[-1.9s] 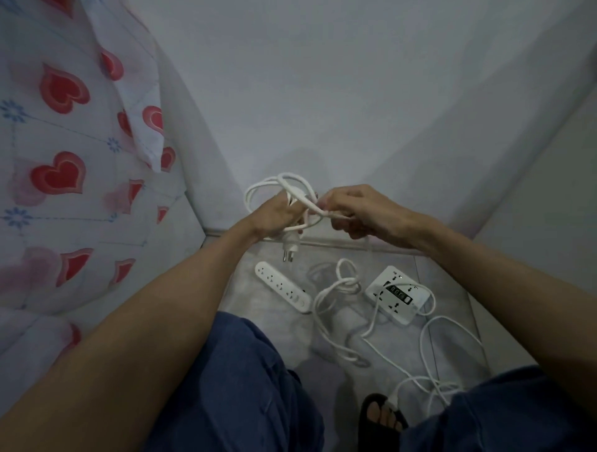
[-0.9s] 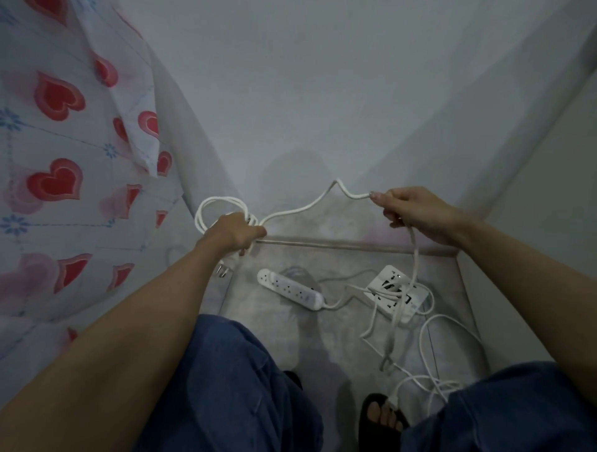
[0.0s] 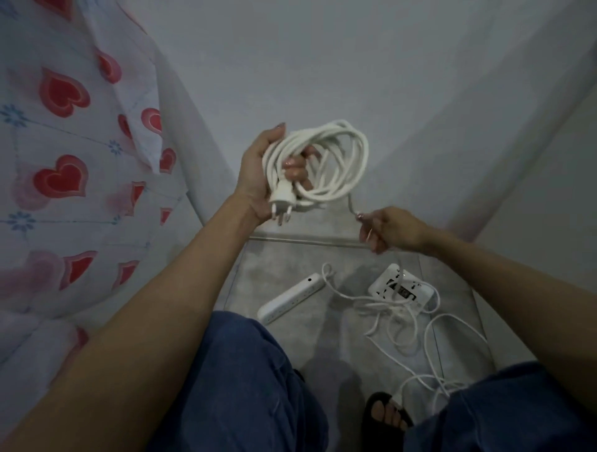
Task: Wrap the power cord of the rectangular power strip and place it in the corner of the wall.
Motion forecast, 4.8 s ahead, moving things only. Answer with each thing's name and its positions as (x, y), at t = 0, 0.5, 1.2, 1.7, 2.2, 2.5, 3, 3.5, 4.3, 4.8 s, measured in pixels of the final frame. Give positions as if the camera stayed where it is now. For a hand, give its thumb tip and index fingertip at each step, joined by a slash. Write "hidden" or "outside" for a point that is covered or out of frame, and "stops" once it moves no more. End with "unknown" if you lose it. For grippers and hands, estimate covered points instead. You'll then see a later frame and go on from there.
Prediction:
white rectangular power strip with cord: (290, 298) (292, 305) (289, 310) (286, 303) (292, 312) (292, 310) (288, 309) (297, 315) (301, 329) (309, 337)
left hand: (297, 129)/(318, 154) (226, 171)/(250, 181) (340, 226)/(306, 245) (300, 176)/(312, 191) (273, 147)/(285, 157) (236, 146)/(242, 155) (276, 140)/(295, 154) (262, 156)/(276, 152) (328, 193)/(318, 219) (336, 270)/(315, 250)
right hand: (361, 217)/(364, 240) (334, 256)/(335, 262) (369, 228)/(370, 222) (355, 220)/(367, 210) (382, 237)/(386, 235) (404, 267)/(404, 273) (352, 234)/(355, 255) (345, 236)/(364, 254) (335, 265)/(339, 267) (355, 247)/(360, 245)

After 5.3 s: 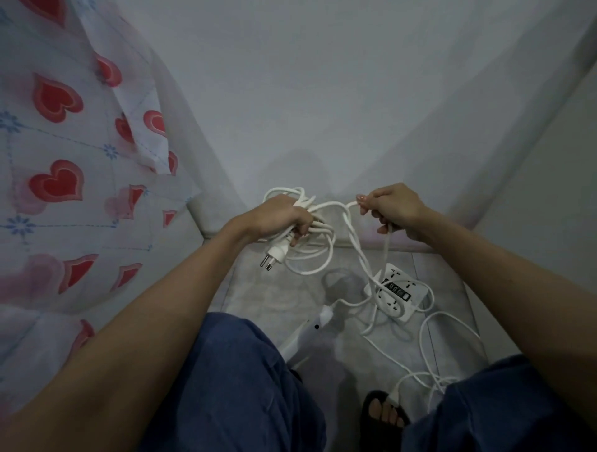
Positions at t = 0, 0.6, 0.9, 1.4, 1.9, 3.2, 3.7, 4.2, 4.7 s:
white rectangular power strip with cord: (306, 335) (309, 337) (312, 337) (275, 315) (274, 330) (307, 367) (307, 364) (269, 190) (289, 245)
left hand: (305, 230)/(302, 240) (282, 169)/(297, 162) (257, 147)/(265, 143) (261, 171)/(263, 170) (212, 152)/(220, 145) (230, 160)/(245, 154) (247, 172)/(248, 168) (290, 195)/(285, 193) (326, 207)/(307, 250)
right hand: (355, 195)/(360, 212) (397, 217)/(404, 237) (364, 232)/(368, 248) (337, 195)/(336, 208) (399, 235)/(402, 251) (386, 230)/(373, 220) (366, 246)/(358, 244) (299, 227)/(306, 221) (360, 200)/(366, 208)

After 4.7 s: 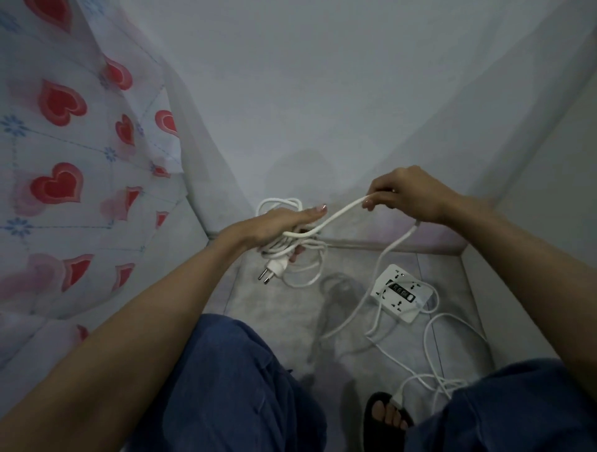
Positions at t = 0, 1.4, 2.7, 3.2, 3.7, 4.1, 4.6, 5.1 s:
white rectangular power strip with cord: (291, 246) (393, 313) (346, 297) (339, 258) (300, 239) (285, 247) (287, 251) (288, 253)
left hand: (328, 208)/(309, 250) (303, 197)/(297, 228) (277, 167)/(290, 178) (250, 210)/(261, 208) (220, 244)/(228, 239) (212, 251)/(221, 238) (221, 255)/(209, 266) (239, 267)/(233, 249)
right hand: (362, 201)/(368, 209) (336, 232)/(334, 234) (308, 255)/(326, 236) (303, 251)/(305, 227) (277, 246)/(274, 228) (269, 253)/(264, 234) (268, 259)/(265, 241) (267, 260)/(262, 242)

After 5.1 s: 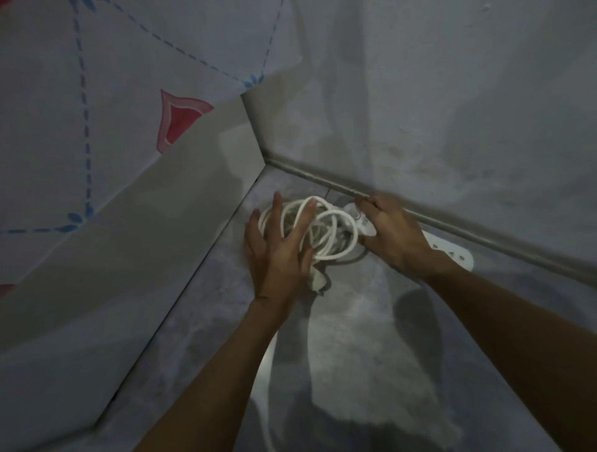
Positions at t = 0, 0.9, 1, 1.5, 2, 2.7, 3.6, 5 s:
white rectangular power strip with cord: (410, 242) (389, 211) (387, 211) (383, 212) (382, 210) (380, 209) (366, 201) (368, 201)
left hand: (306, 243)/(304, 204) (293, 183)/(262, 154) (301, 183)/(272, 153) (305, 184)/(283, 154) (299, 189)/(273, 172) (303, 193)/(274, 169) (298, 191)/(273, 170) (305, 194)/(279, 168)
right hand: (359, 237)/(358, 200) (350, 212)/(341, 184) (351, 214)/(340, 185) (348, 215)/(340, 189) (358, 215)/(341, 188) (372, 219)/(344, 188) (372, 224)/(354, 198) (377, 218)/(355, 196)

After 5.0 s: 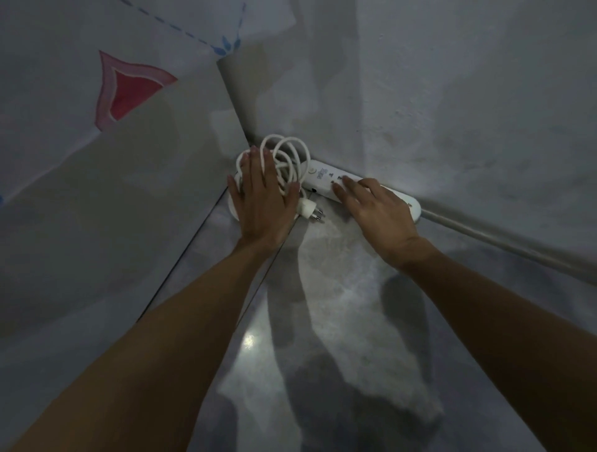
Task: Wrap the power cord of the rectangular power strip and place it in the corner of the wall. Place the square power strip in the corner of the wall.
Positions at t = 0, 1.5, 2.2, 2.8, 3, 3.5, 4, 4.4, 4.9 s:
white rectangular power strip with cord: (360, 191) (325, 173) stops
left hand: (292, 183)/(265, 154) outside outside outside/(568, 401) outside outside outside outside outside
right hand: (368, 209)/(346, 186) outside outside outside outside outside outside outside outside

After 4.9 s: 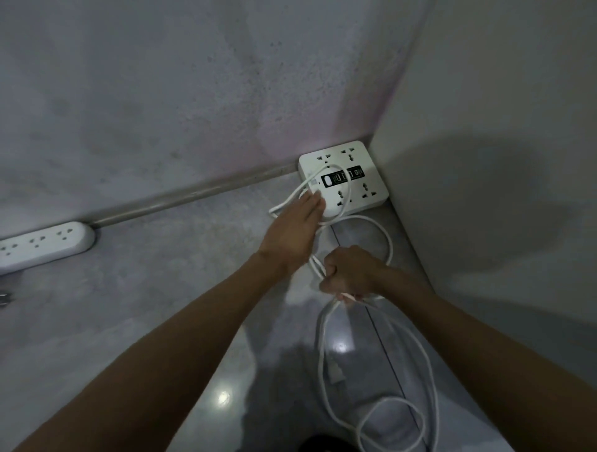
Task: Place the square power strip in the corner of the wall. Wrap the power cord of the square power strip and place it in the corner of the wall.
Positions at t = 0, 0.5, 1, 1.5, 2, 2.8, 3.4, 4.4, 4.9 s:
white square power strip with cord: (343, 179) (349, 181) (420, 233) (395, 271) (425, 316) (408, 344) (467, 380) (457, 394) (479, 415)
left hand: (319, 224)/(320, 200) (309, 305)/(298, 276) (230, 195)/(235, 219) (79, 240)/(76, 302) unknown
right hand: (322, 287)/(336, 292) (322, 266)/(337, 280) (309, 293)/(334, 319) outside/(441, 63) outside/(250, 95) (163, 364)/(207, 342) unknown

